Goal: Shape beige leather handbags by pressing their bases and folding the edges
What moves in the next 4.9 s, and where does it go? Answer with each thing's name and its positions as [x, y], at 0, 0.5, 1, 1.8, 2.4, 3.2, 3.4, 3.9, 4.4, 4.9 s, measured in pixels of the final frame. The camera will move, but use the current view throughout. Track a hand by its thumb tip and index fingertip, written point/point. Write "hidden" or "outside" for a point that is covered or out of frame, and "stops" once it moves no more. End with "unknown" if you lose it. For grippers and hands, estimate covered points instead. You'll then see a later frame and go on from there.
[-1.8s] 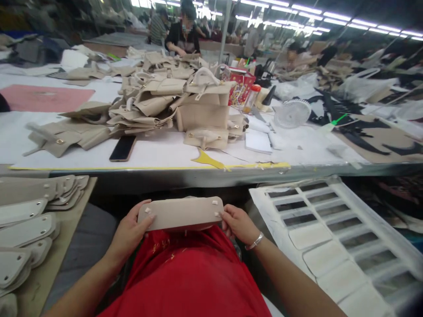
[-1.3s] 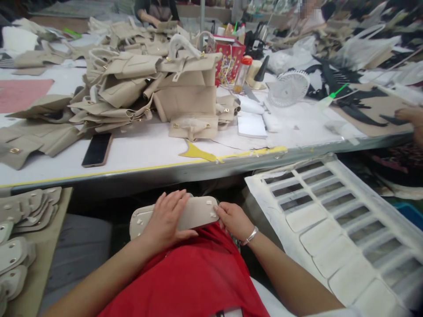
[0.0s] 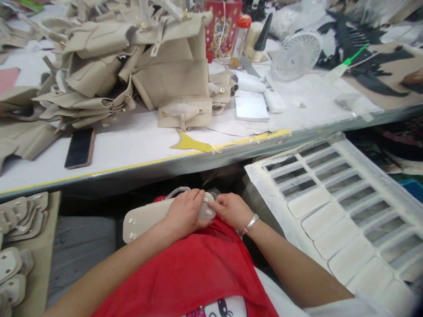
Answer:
beige studded base panel: [169, 217] [171, 215] [166, 216] [164, 217] [149, 221] [152, 222] [154, 223] [156, 218] [159, 218] [160, 216]
beige leather handbag: [176, 194] [169, 196] [167, 236] [166, 237] [150, 243] [153, 239] [154, 238] [155, 237] [162, 233] [163, 231]
left hand: [209, 219]/[206, 194] [210, 225]/[204, 194] [118, 228]/[116, 239] [119, 224]/[120, 233] [118, 227]/[115, 236] [116, 229]/[111, 238] [116, 231]/[109, 237] [120, 229]/[114, 220] [155, 238]/[151, 207] [154, 238]/[153, 204]
right hand: [210, 203]/[218, 214] [207, 203]/[219, 215] [200, 205]/[215, 216] [196, 207]/[212, 217] [129, 240]/[130, 207] [119, 243]/[121, 216] [120, 246]/[120, 216] [162, 238]/[154, 204] [165, 237]/[158, 205] [159, 232]/[160, 203]

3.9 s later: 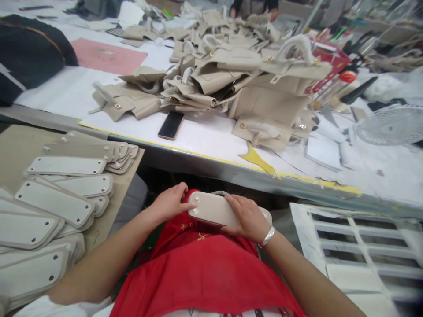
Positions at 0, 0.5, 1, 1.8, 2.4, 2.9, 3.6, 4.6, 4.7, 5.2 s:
beige leather handbag: [221, 225] [224, 225] [230, 225] [225, 223] [223, 227] [224, 229] [227, 226] [228, 224] [229, 225] [226, 227]
left hand: [196, 203]/[190, 194] [219, 226]/[220, 198] [222, 226]/[224, 197] [222, 215]/[220, 197] [221, 221]/[223, 198] [220, 230]/[224, 199] [221, 227]/[224, 198] [203, 201]/[191, 209] stops
right hand: [225, 229]/[225, 197] [226, 229]/[227, 199] [227, 224]/[231, 199] [224, 210]/[229, 201] [224, 222]/[227, 196] [225, 230]/[228, 199] [227, 229]/[230, 199] [231, 220]/[232, 198] [239, 207]/[237, 194] [241, 208]/[237, 203]

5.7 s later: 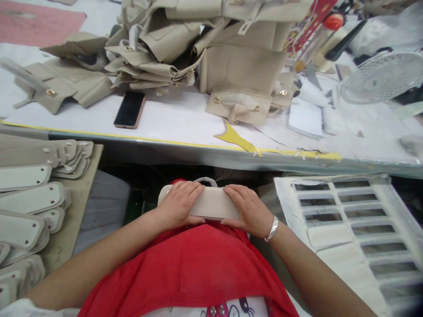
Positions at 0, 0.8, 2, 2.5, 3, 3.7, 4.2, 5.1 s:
beige studded base panel: [208, 203] [210, 205] [203, 202] [182, 208] [188, 209] [206, 204] [209, 204] [202, 204]
beige leather handbag: [208, 219] [209, 221] [202, 218] [216, 205] [219, 193] [205, 220] [209, 220] [210, 186]
left hand: [205, 221]/[207, 189] [208, 221]/[214, 194] [192, 217]/[189, 184] [185, 202]/[188, 185] [190, 217]/[185, 187] [194, 221]/[188, 186] [203, 223]/[201, 186] [244, 223]/[241, 191]
right hand: [222, 222]/[223, 190] [220, 222]/[223, 193] [235, 207]/[247, 218] [173, 231]/[191, 235] [185, 226]/[194, 234] [244, 204]/[252, 216] [244, 205]/[253, 217] [247, 205]/[257, 216]

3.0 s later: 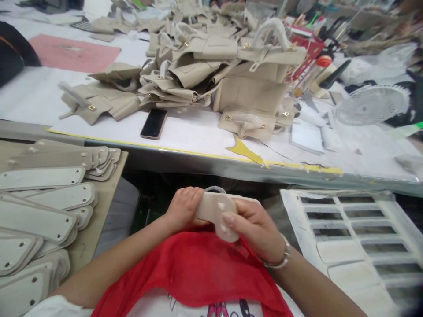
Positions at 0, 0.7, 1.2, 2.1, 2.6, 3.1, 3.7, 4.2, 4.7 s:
beige studded base panel: [213, 210] [223, 209] [226, 209] [219, 208] [220, 209] [224, 208] [222, 209] [221, 205] [221, 209]
beige leather handbag: [235, 199] [222, 224] [226, 224] [225, 192] [227, 193] [224, 223] [223, 226] [220, 221] [219, 225]
left hand: [209, 220]/[204, 193] [212, 224]/[206, 192] [221, 227]/[218, 193] [258, 228]/[254, 198] [248, 231]/[248, 198] [215, 224]/[217, 195] [209, 225]/[221, 210] [205, 226]/[217, 222] [189, 209]/[184, 188]
right hand: [224, 215]/[227, 225] [258, 210]/[265, 222] [258, 210]/[266, 223] [260, 212]/[269, 222] [260, 213]/[271, 222] [234, 229]/[231, 196] [232, 230]/[225, 205] [228, 230]/[216, 217] [201, 234]/[195, 207]

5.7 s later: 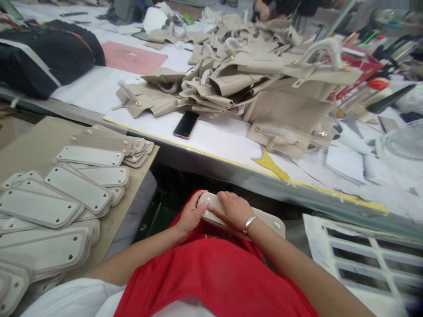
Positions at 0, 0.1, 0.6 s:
beige leather handbag: [231, 231] [231, 231] [240, 237]
right hand: [210, 207]/[218, 201] [210, 204]/[217, 200] [266, 224]/[263, 212]

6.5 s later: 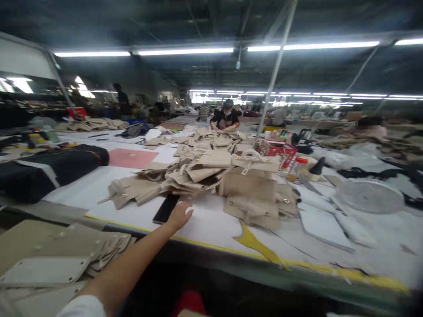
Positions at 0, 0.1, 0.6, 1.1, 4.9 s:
beige leather handbag with gold rings: [251, 205] [251, 205] [258, 209] [270, 213] hidden
yellow flat scraper tool: [254, 242] [254, 242] [256, 239] [291, 239] hidden
left hand: [194, 211]/[195, 208] [210, 212]/[211, 207] [243, 206]/[235, 204] [241, 193]/[240, 196] unknown

